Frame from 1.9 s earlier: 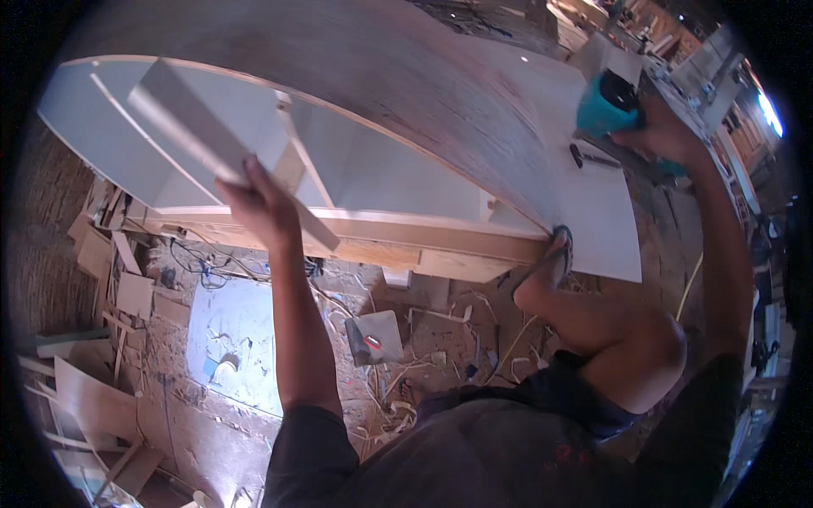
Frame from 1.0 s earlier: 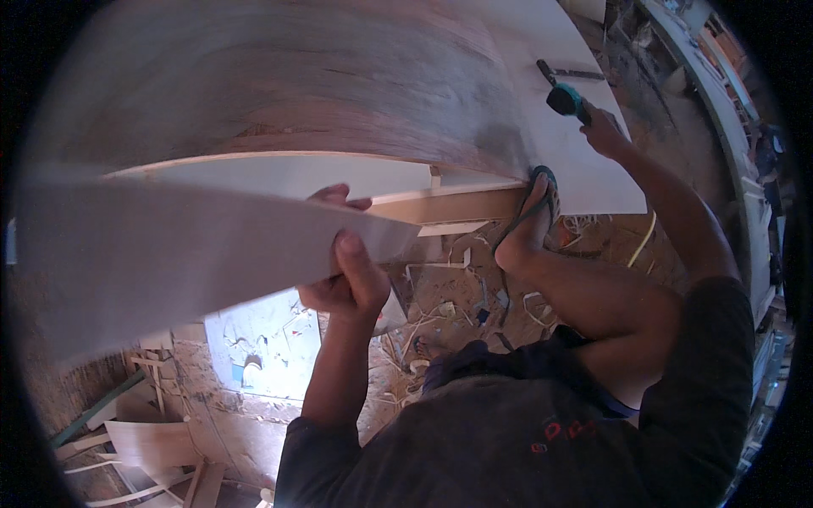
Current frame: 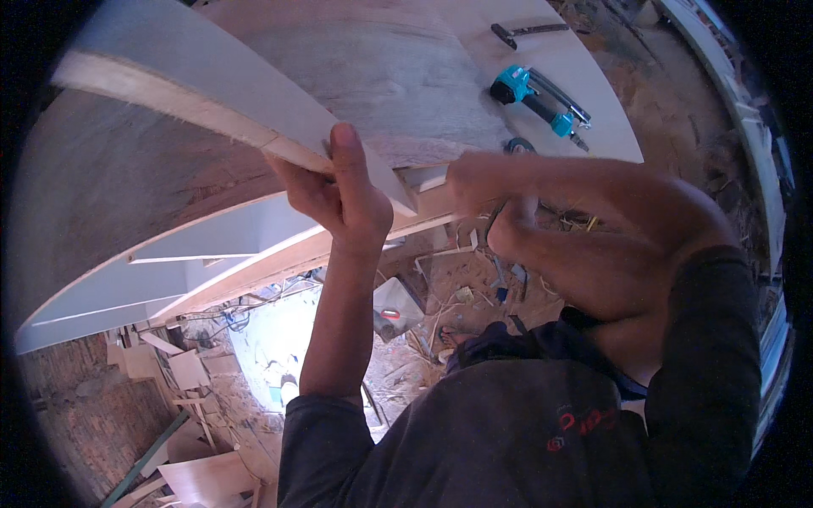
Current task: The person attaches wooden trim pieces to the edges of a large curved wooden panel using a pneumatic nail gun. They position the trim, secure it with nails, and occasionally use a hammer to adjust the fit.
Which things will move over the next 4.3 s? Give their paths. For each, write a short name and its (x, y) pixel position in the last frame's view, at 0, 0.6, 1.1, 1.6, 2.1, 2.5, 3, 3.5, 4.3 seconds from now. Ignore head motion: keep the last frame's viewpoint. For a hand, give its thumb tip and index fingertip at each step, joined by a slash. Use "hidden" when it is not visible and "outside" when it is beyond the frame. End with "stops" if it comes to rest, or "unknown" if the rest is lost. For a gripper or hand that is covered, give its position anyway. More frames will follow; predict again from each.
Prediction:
long white-faced plywood strip: (254, 108) (422, 67) (489, 34) (508, 65) (560, 16) outside (457, 39) stops
left hand: (338, 131)/(308, 121) (357, 211)/(327, 190) (437, 214)/(395, 164) (441, 213)/(394, 162) (436, 208)/(377, 175) (452, 158)/(384, 153) (454, 155)/(390, 151) (461, 152)/(400, 147) (465, 144)/(390, 138)
right hand: (462, 204)/(464, 188) (407, 195)/(416, 175) (423, 188)/(429, 164) (424, 193)/(435, 161) (503, 136)/(513, 120) (473, 35)/(484, 40) (507, 137)/(497, 108) (510, 169)/(522, 145) (523, 150)/(536, 133)

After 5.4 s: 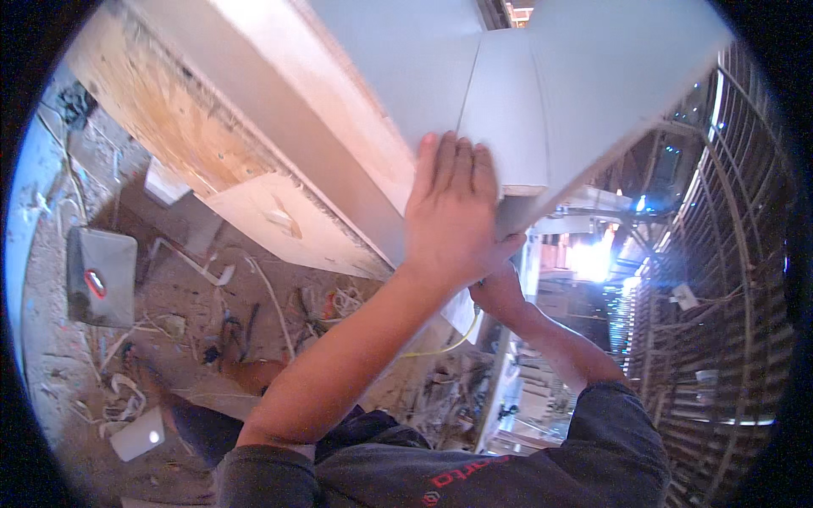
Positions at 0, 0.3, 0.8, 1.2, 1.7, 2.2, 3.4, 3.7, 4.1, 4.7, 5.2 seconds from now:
teal pneumatic nail gun: (480, 236) (480, 236) (480, 236) (480, 236) (468, 236) (507, 237) (577, 202) (579, 203) (573, 201) (586, 206) (576, 207)
left hand: (516, 228)/(483, 146) (485, 256)/(457, 205) (439, 256)/(437, 225) (436, 259)/(427, 239) (439, 257)/(423, 233) (435, 256)/(426, 225) (436, 254)/(426, 231) (441, 255)/(429, 234) (436, 255)/(427, 229) (437, 255)/(426, 237) (426, 249)/(418, 214)
right hand: (464, 270)/(468, 254) (439, 264)/(453, 259) (425, 261)/(432, 256) (420, 260)/(429, 258) (458, 257)/(473, 252) (495, 239)/(506, 227) (566, 192)/(557, 209) (568, 187)/(560, 208) (566, 180)/(556, 186) (577, 177)/(569, 182) (564, 198)/(553, 210)

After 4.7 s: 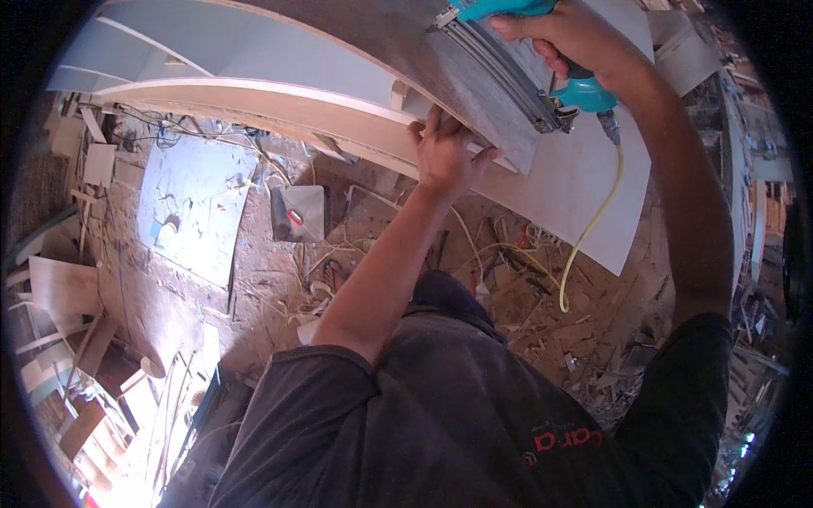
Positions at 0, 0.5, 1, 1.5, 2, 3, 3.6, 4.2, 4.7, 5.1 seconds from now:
long white-faced plywood strip: (562, 49) (562, 49) (562, 49) (562, 49) (562, 49) (562, 49) (576, 56) outside (178, 35) (154, 59)
teal pneumatic nail gun: (527, 44) (533, 52) (597, 168) (589, 179) stops
left hand: (496, 155)/(479, 140) (487, 151)/(470, 122) (372, 289)/(352, 272) (365, 329)/(340, 316) (355, 326)/(332, 312) (324, 165)/(321, 157) (327, 175)/(320, 164) (345, 119)/(325, 80) (358, 109)/(337, 81) (354, 118)/(318, 84)
right hand: (499, 23)/(511, 33) (521, 51)/(544, 69) (596, 186)/(614, 161) (572, 154)/(593, 143) (575, 162)/(586, 153) (542, 120)/(558, 114) (566, 94)/(574, 96) (398, 169)/(412, 128) (458, 207)/(460, 196) (441, 210)/(442, 200)

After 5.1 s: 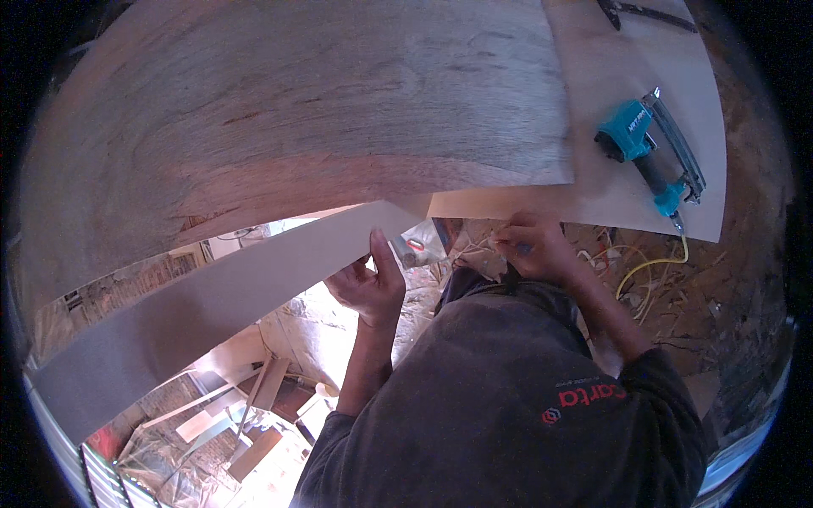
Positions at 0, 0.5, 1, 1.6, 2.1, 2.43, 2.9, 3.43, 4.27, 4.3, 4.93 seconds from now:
long white-faced plywood strip: (222, 295) (225, 304) (214, 314) (213, 301) (217, 326) (226, 344) (232, 361) (279, 350) (367, 319) (371, 318) (361, 316)
dark hammer: (644, 13) (644, 13) (644, 13) (644, 13) (644, 13) (644, 13) (644, 13) (644, 13) (641, 7) outside outside
left hand: (375, 235)/(332, 229) (371, 236)/(325, 233) (386, 231)/(367, 226) (407, 201)/(399, 201) (401, 204)/(397, 208) (400, 205)/(401, 207) (403, 209)/(396, 206) (414, 205)/(405, 203) (420, 205)/(410, 200) stops
right hand: (504, 246)/(500, 237) (426, 226)/(431, 208) (425, 228)/(427, 215) (459, 213)/(460, 202) (495, 206)/(494, 198) (494, 207)/(494, 197) (497, 216)/(497, 210) outside (641, 16)/(631, 3) (629, 3)/outside outside

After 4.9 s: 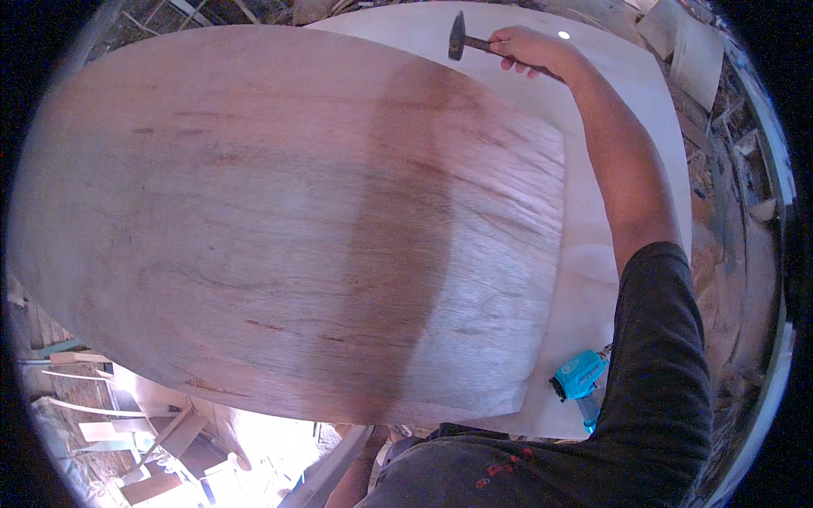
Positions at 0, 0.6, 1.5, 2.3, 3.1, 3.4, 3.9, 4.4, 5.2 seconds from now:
long white-faced plywood strip: (324, 472) (325, 473) outside (207, 420) (109, 330) (122, 288) (113, 331) (118, 336) (118, 326)
dark hammer: (502, 50) (523, 45) (579, 121) (614, 271) stops
left hand: (387, 382)/(381, 375) (387, 381)/(381, 373) (386, 397)/(380, 388) (387, 391)/(376, 387) (213, 357)/(209, 351) (222, 334)/(214, 325) (229, 336)/(221, 330) stops
right hand: (488, 48)/(490, 53) (484, 38)/(499, 48) (570, 125)/(575, 118) (519, 320)/(528, 296) (414, 429)/(415, 422) (430, 425)/(432, 419) (425, 419)/(427, 413) stops

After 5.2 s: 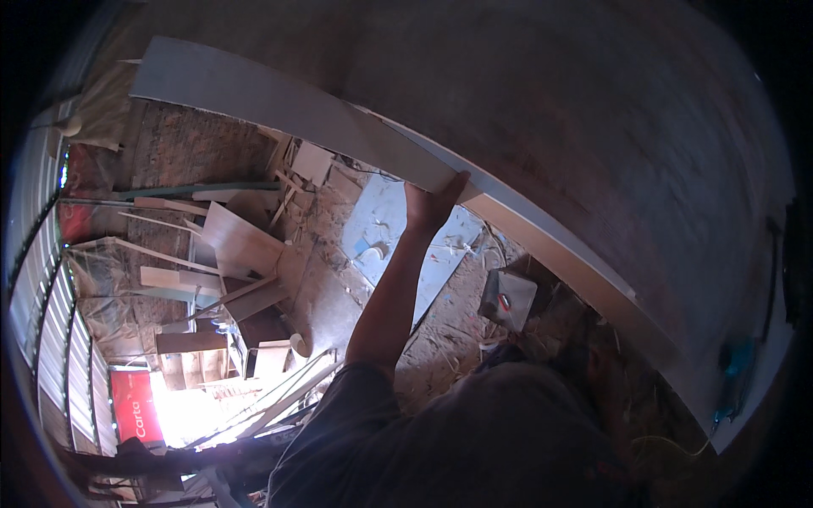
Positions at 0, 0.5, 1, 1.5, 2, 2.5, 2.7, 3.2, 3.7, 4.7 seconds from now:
long white-faced plywood strip: (299, 112) (364, 187) (597, 206) (768, 280) (772, 263) (756, 279) stops
left hand: (466, 172)/(451, 162) (496, 259)/(486, 252) (581, 403)/(580, 392) (664, 371)/(679, 360) (618, 368)/(623, 356) (502, 355)/(499, 343) (468, 362)/(464, 350) (460, 385)/(455, 383) (450, 382)/(448, 375) (600, 370)/(610, 350)
right hand: (592, 356)/(594, 348) (569, 382)/(576, 373) (546, 400)/(592, 379) (726, 344)/(754, 325) (742, 302)/(761, 287) outside outside outside (547, 461)/(558, 464) (651, 405)/(667, 400)

